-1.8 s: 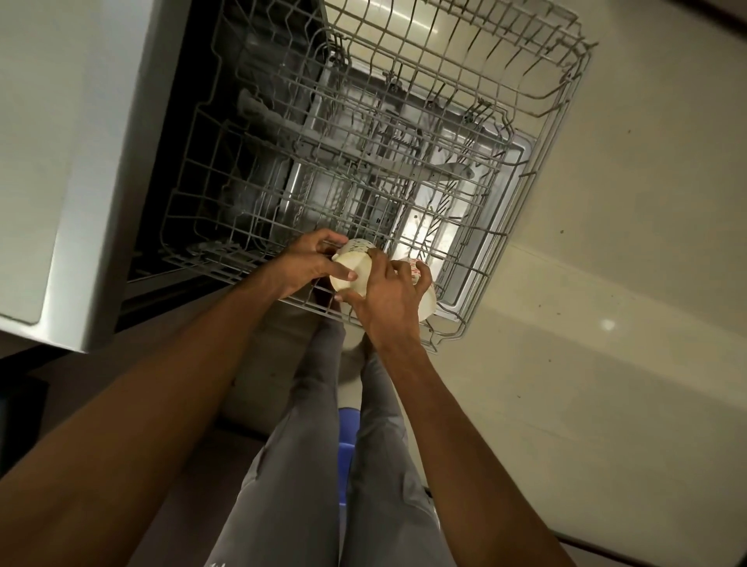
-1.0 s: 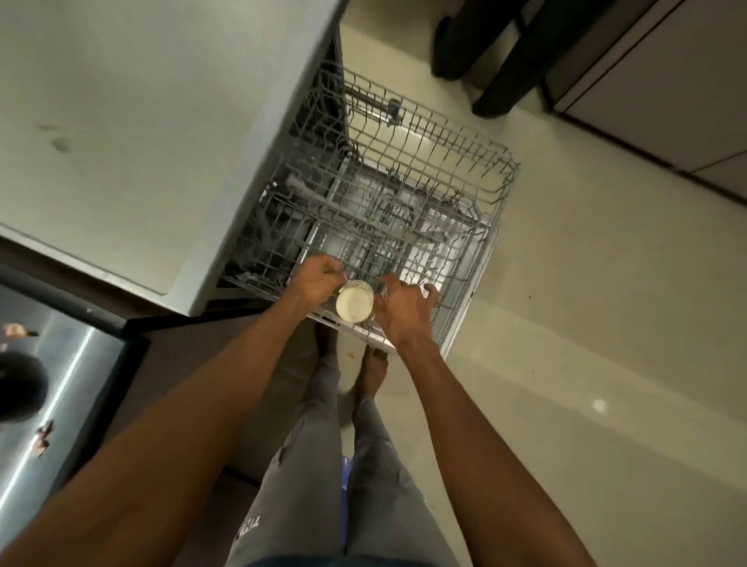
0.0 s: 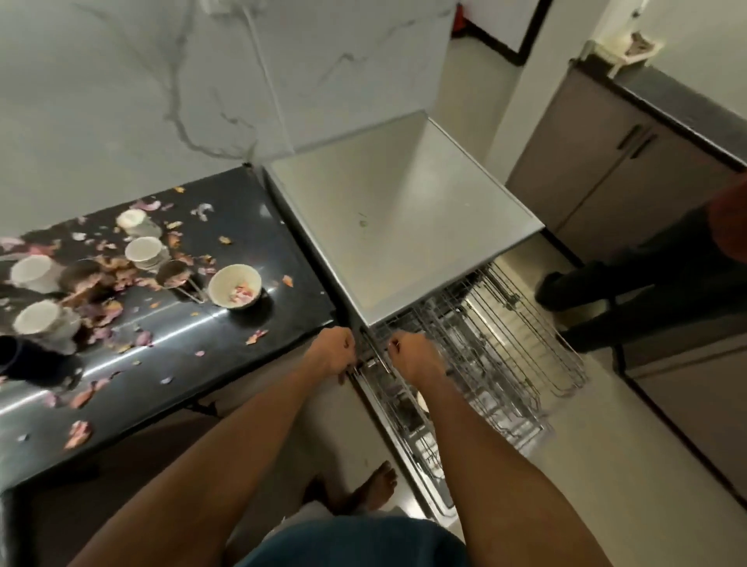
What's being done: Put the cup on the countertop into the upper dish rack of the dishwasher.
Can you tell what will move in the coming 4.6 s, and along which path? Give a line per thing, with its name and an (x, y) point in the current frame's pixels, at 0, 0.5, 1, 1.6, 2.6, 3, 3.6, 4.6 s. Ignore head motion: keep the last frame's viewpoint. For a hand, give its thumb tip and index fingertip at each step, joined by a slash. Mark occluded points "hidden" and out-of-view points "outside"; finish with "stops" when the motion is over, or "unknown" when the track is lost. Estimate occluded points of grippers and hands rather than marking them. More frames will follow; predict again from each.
dark blue cup: (16, 357) (16, 357) (16, 357) (8, 364) outside outside outside (244, 285)
left hand: (346, 347)/(348, 354) (221, 352)/(227, 356) (95, 365)/(108, 368) outside outside outside outside (213, 254)/(236, 291)
right hand: (391, 343)/(393, 349) (258, 330)/(270, 332) (135, 330)/(154, 332) (13, 374)/outside outside outside outside (209, 247)/(234, 286)

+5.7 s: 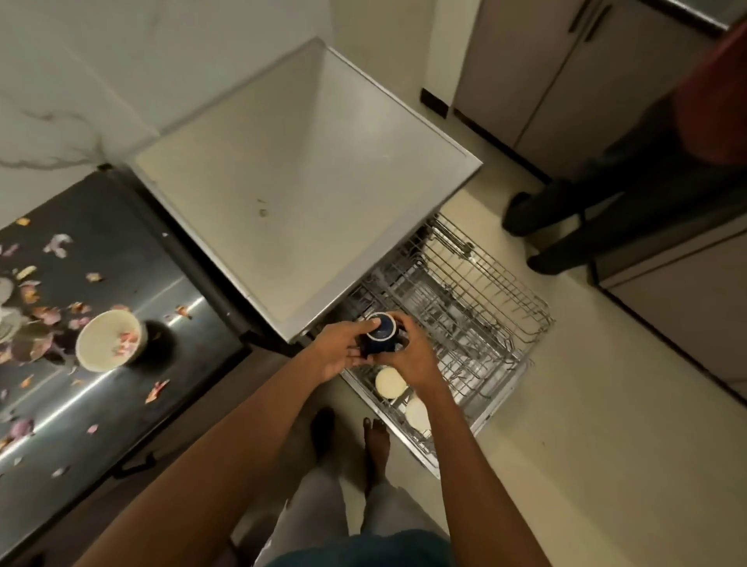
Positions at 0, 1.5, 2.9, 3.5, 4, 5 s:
dark blue cup: (381, 332) (359, 342) (363, 353) stops
cream bowl with dotted pattern: (111, 340) (111, 340) (111, 340) (111, 340) (111, 340) (92, 320)
left hand: (380, 325)/(375, 331) (356, 350)/(362, 344) (243, 414)/(248, 411) outside/(16, 549) (45, 459)/(63, 459) (96, 389)/(104, 383)
right hand: (374, 365)/(384, 322) (364, 366)/(369, 337) (276, 398)/(282, 398) (53, 495)/(66, 490) (61, 405)/(78, 398) (103, 341)/(92, 332)

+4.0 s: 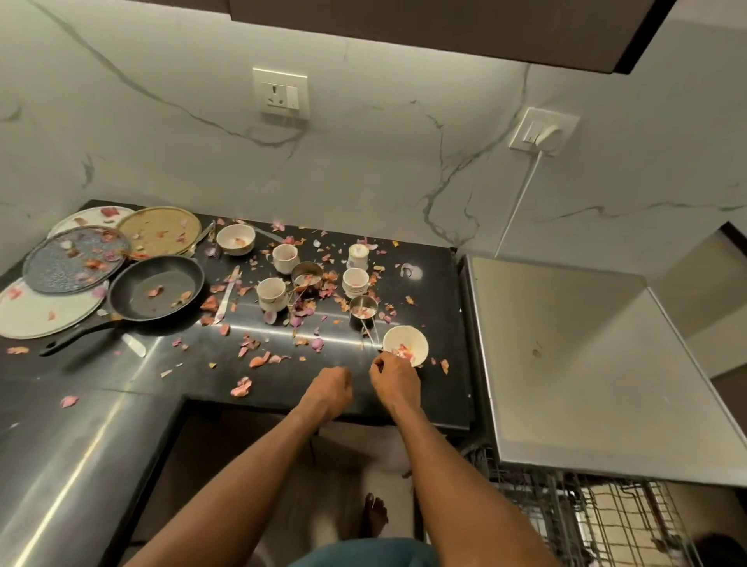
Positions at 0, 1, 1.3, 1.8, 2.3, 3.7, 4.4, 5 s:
cream bowl with dotted pattern: (405, 346) (413, 329) (390, 292) (347, 303) (362, 307) outside outside outside
left hand: (347, 383)/(347, 391) (379, 367)/(386, 368) (359, 325)/(376, 338) (333, 290)/(336, 298) (351, 291)/(347, 300) outside outside outside
right hand: (376, 363)/(378, 365) (411, 347)/(410, 336) (397, 306)/(395, 290) (366, 294)/(360, 296) (377, 296)/(371, 297) outside outside outside

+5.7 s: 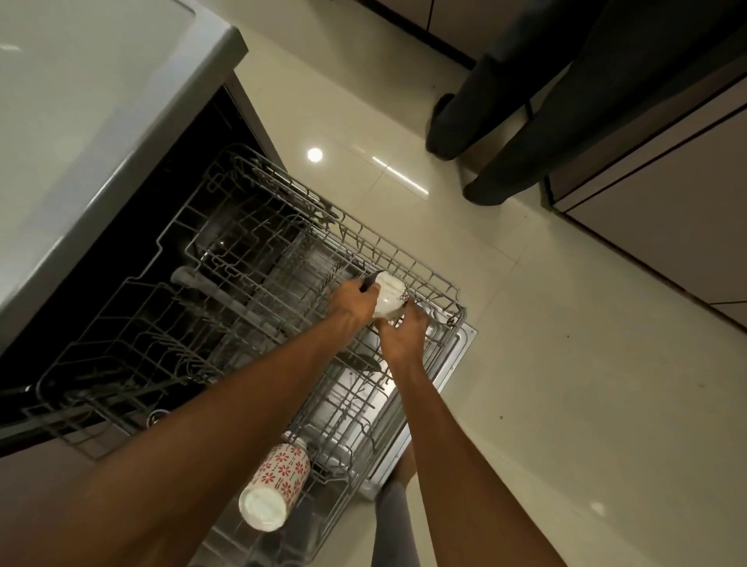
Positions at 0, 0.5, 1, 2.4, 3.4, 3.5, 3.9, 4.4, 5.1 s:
left hand: (378, 283)/(371, 284) (303, 335)/(310, 333) (54, 488)/(64, 511) outside outside outside outside outside unknown
right hand: (379, 319)/(402, 298) (355, 352)/(389, 324) (190, 454)/(205, 459) outside outside outside outside outside unknown

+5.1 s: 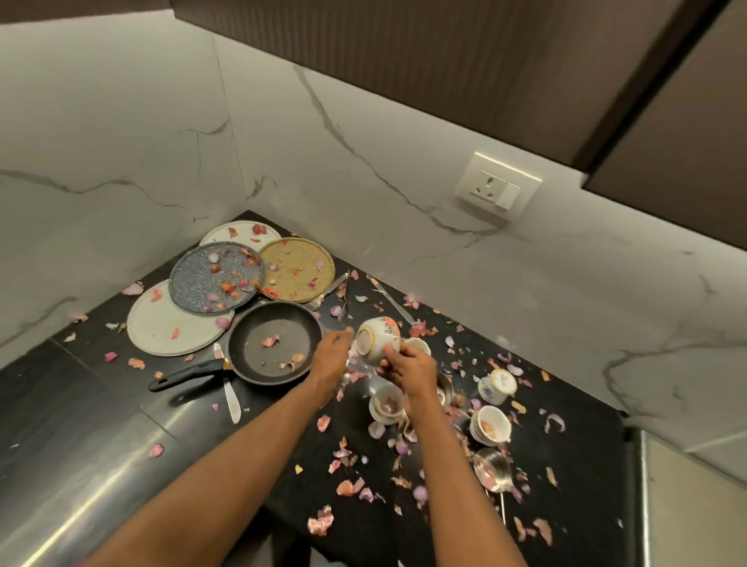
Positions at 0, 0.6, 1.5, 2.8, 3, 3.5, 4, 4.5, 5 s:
white bowl with red floral pattern: (378, 339) (408, 356) outside outside outside outside outside outside outside
left hand: (352, 332)/(356, 342) (401, 345)/(389, 362) outside outside outside outside outside outside outside
right hand: (385, 351)/(383, 347) (431, 354)/(419, 360) outside outside outside outside outside outside outside

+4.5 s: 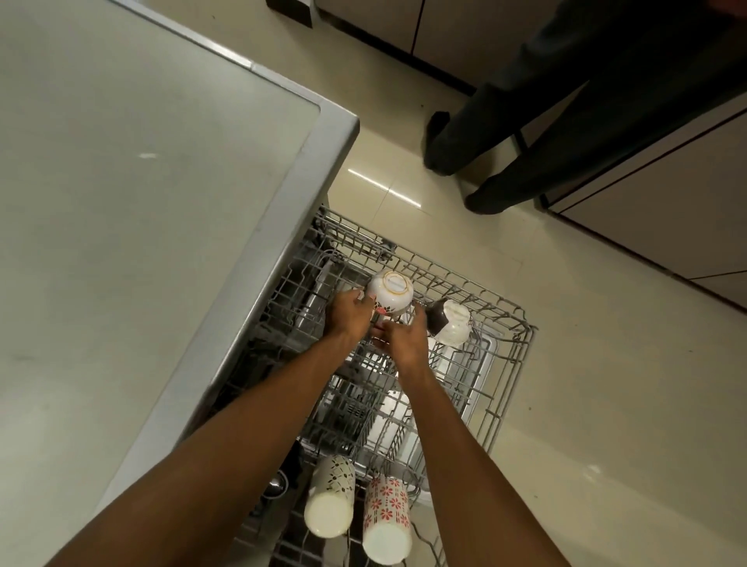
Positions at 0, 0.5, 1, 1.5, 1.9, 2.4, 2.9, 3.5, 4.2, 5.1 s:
left hand: (371, 295)/(369, 303) (340, 380)/(350, 379) outside outside unknown
right hand: (385, 325)/(413, 302) (401, 365)/(393, 354) (328, 550)/(317, 560) outside outside unknown

